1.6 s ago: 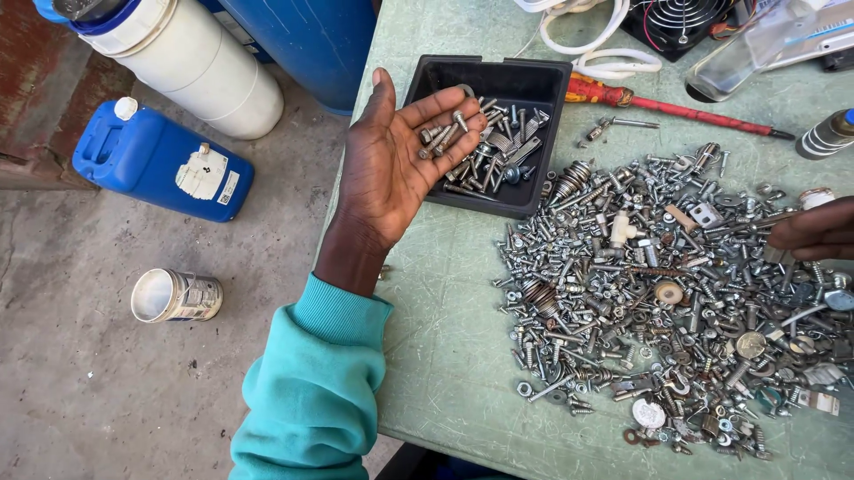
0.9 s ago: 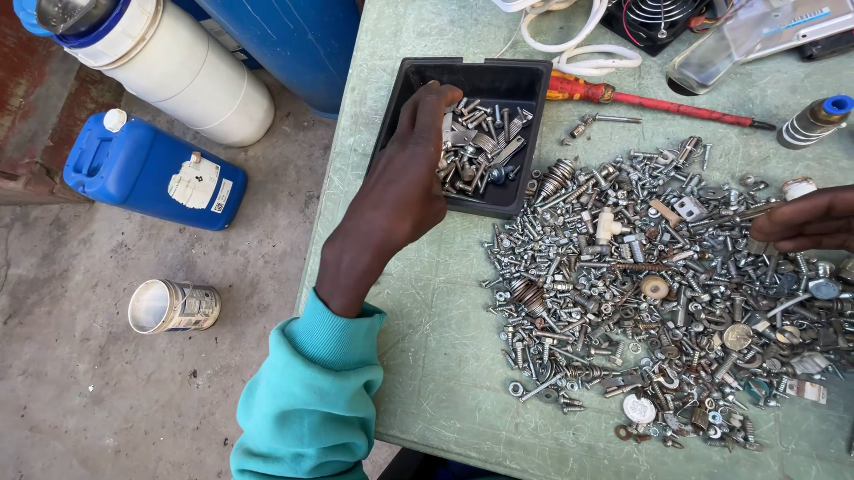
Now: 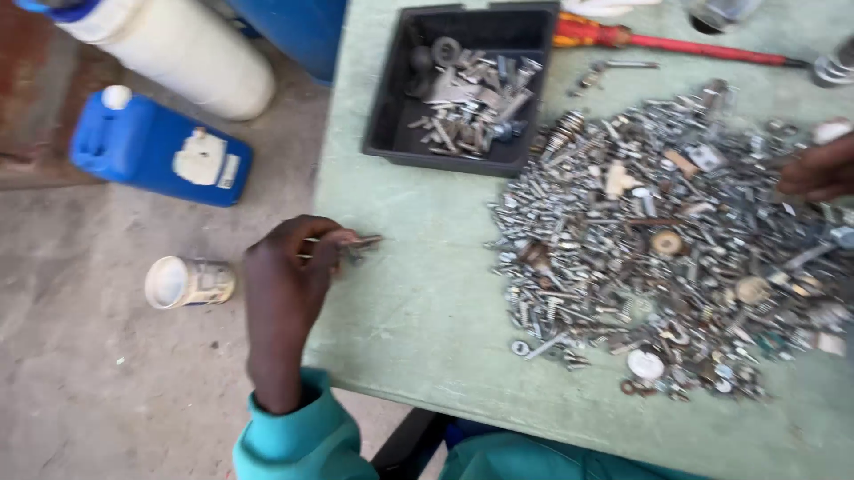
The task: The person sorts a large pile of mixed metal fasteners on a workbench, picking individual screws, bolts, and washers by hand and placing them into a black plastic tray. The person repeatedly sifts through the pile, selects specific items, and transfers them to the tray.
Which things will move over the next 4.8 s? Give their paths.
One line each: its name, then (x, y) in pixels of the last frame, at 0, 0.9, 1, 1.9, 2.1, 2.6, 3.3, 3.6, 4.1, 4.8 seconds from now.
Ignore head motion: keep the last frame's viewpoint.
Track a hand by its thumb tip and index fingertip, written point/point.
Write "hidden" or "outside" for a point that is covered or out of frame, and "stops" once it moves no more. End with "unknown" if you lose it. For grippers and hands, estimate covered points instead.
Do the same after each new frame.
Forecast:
long steel hex bolt: (318, 249) (361, 262) stops
left hand: (342, 234)/(350, 239) (508, 303)/(509, 292) (529, 299)/(544, 288) (550, 302)/(557, 289) (692, 338)/(705, 331) (556, 308)/(561, 285) (552, 313)/(561, 308) (643, 314)/(647, 318) (592, 173)/(595, 173) (603, 265)/(611, 253)
right hand: outside/(807, 164) outside/(788, 165) outside/(792, 163) outside/(775, 191) (810, 276)/(668, 264) (804, 254)/(734, 294) (820, 232)/(756, 270) (807, 276)/(698, 283) outside/(840, 218) outside/(822, 222)

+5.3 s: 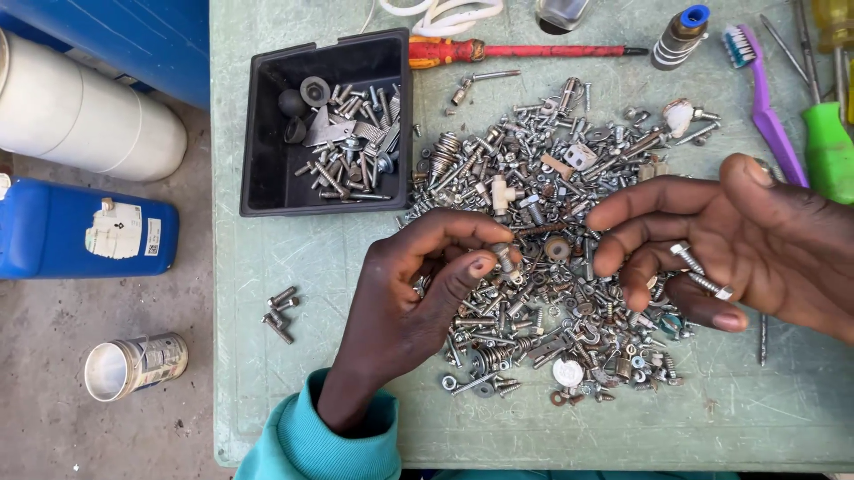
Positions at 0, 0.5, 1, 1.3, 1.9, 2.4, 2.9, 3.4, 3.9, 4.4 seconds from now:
bunch of hex-head screws and bolts: (701, 272) (668, 288) (693, 244) (689, 280) (696, 229) (709, 236) hidden hidden hidden hidden
short thick hex bolt: (503, 257) (626, 261) hidden hidden hidden hidden hidden hidden hidden hidden
white plastic T-fitting: (502, 195) (502, 195) (502, 195) (502, 195) (525, 237) stops
long rusty screw: (539, 229) (539, 229) (539, 229) (538, 238) (535, 254) (544, 248) stops
left hand: (489, 259)/(504, 235) (521, 247)/(523, 218) (487, 229)/(483, 221) (569, 274)/(567, 252) (451, 272)/(504, 241) (428, 273)/(462, 222) (451, 290)/(508, 251) (390, 277)/(408, 261) (381, 260)/(416, 212) (383, 255)/(407, 236)
right hand: (730, 157)/(590, 224) (644, 240)/(602, 293) (671, 198)/(673, 245) (663, 206)/(593, 256) (666, 193)/(682, 256) (668, 193)/(686, 255) (670, 191)/(684, 256) (675, 188)/(696, 250) stops

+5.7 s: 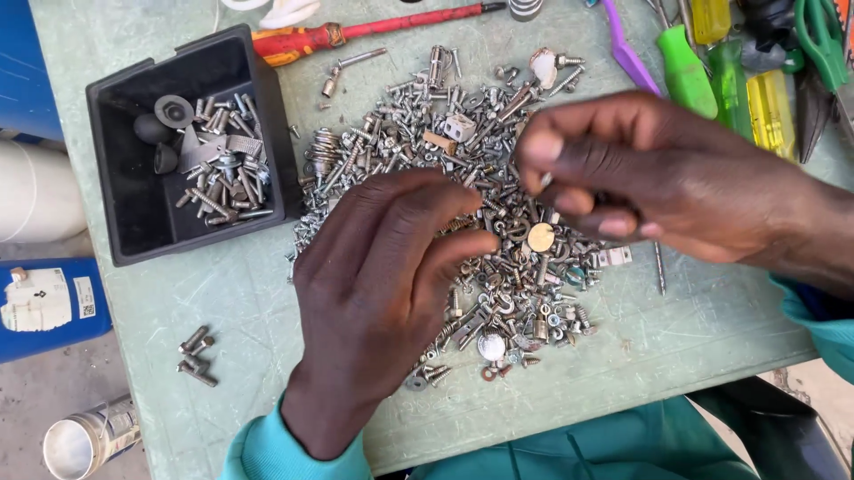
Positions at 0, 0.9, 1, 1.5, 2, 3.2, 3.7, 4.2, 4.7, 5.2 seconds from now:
bunch of hex-head screws and bolts: hidden (616, 151) (617, 153) (631, 155) hidden (652, 146) (586, 213) (612, 166) (638, 120) (662, 76)
silver coin: (540, 237) (547, 233) (547, 233) (558, 233) stops
left hand: (496, 229)/(476, 200) (570, 287)/(557, 249) (568, 283)/(556, 244) (543, 261)/(544, 257) (544, 240)/(529, 225) (557, 219)/(550, 210) (572, 218)/(555, 216) (551, 223)/(555, 174) (545, 223)/(532, 203) (538, 221)/(525, 205)
right hand: (531, 152)/(528, 196) (555, 95)/(526, 134) (552, 100)/(528, 137) (561, 94)/(538, 145) (563, 107)/(553, 165) (576, 59)/(588, 135) (548, 131)/(542, 244) (578, 138)/(569, 161) (570, 136)/(567, 137) (616, 54)/(624, 102)

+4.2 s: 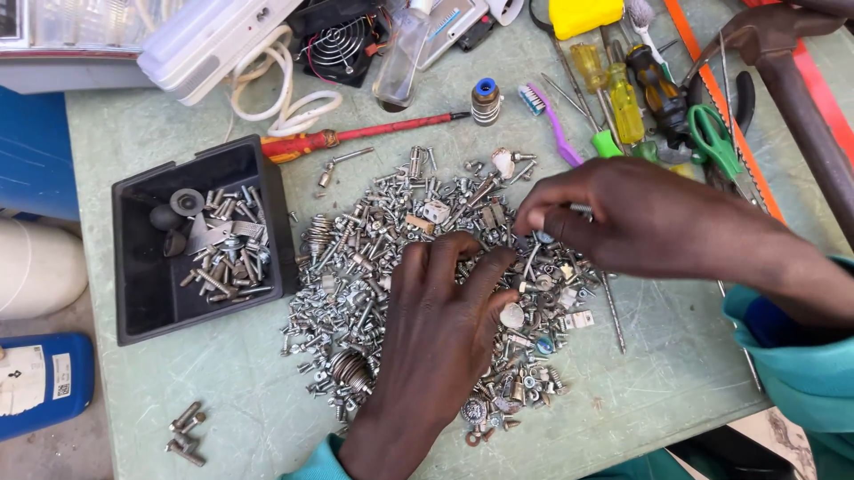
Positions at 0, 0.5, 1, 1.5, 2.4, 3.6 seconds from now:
bunch of hex-head screws and bolts: (557, 248) (576, 212) (595, 178) (446, 248) (181, 373) (216, 370)
left hand: (514, 292)/(513, 252) (510, 292)/(497, 276) (503, 291)/(491, 277) (498, 296)/(488, 287) (485, 305)/(497, 258) (487, 283)/(507, 267)
right hand: (532, 221)/(528, 238) (526, 219)/(525, 218) (552, 160)/(562, 196) (576, 89)/(625, 160) (148, 435)/(152, 445) (126, 384)/(62, 430)

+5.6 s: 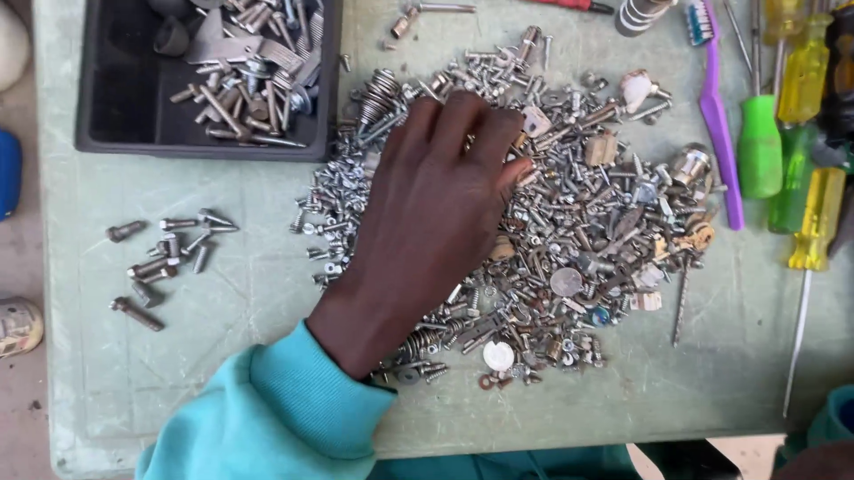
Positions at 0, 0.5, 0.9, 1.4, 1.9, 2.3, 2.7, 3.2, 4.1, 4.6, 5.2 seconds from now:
long thin silver screw: (649, 111) (649, 111) (649, 111) (649, 111) (667, 109) (753, 55) (636, 196) (643, 210) (661, 221) hidden hidden
left hand: (523, 165)/(510, 134) (524, 167)/(511, 140) (529, 177)/(520, 150) (531, 173)/(533, 128) (531, 178)/(539, 129) (561, 167)/(567, 118) (624, 206)/(621, 190) (641, 239)/(618, 217) (655, 277)/(641, 230) (12, 360)/(7, 343) (144, 283)/(131, 268)

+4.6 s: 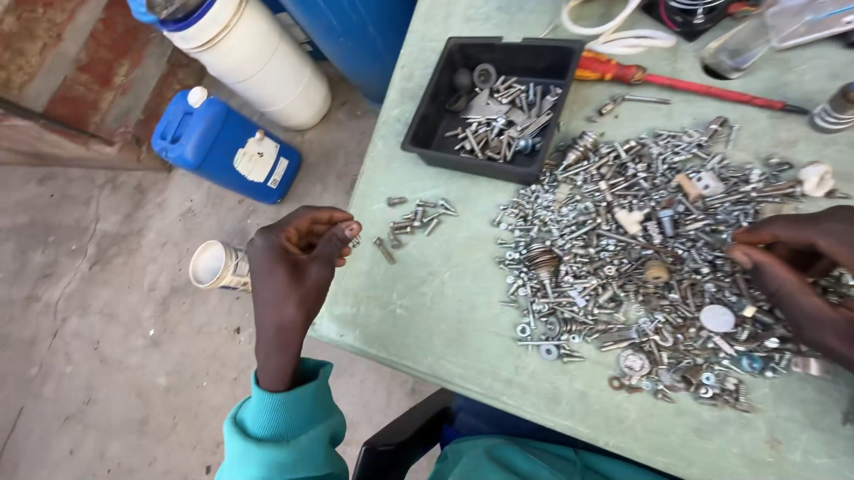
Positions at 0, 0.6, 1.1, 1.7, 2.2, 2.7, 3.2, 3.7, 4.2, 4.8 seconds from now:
left hand: (360, 225)/(357, 219) (398, 225)/(395, 215) (400, 221)/(388, 210) (408, 218)/(401, 209) (410, 209)/(406, 202) (716, 263)/(752, 246) (681, 292)/(672, 279) (674, 214)/(684, 202) (686, 222)/(706, 206) (670, 224)/(713, 215)
right hand: (735, 255)/(734, 245) (768, 237)/(770, 227) (746, 263)/(743, 241) (752, 265)/(751, 252) (753, 259)/(753, 244) outside (787, 290)/(763, 270) (750, 297)/(747, 288) (850, 218)/(851, 215) (832, 215)/(818, 217)

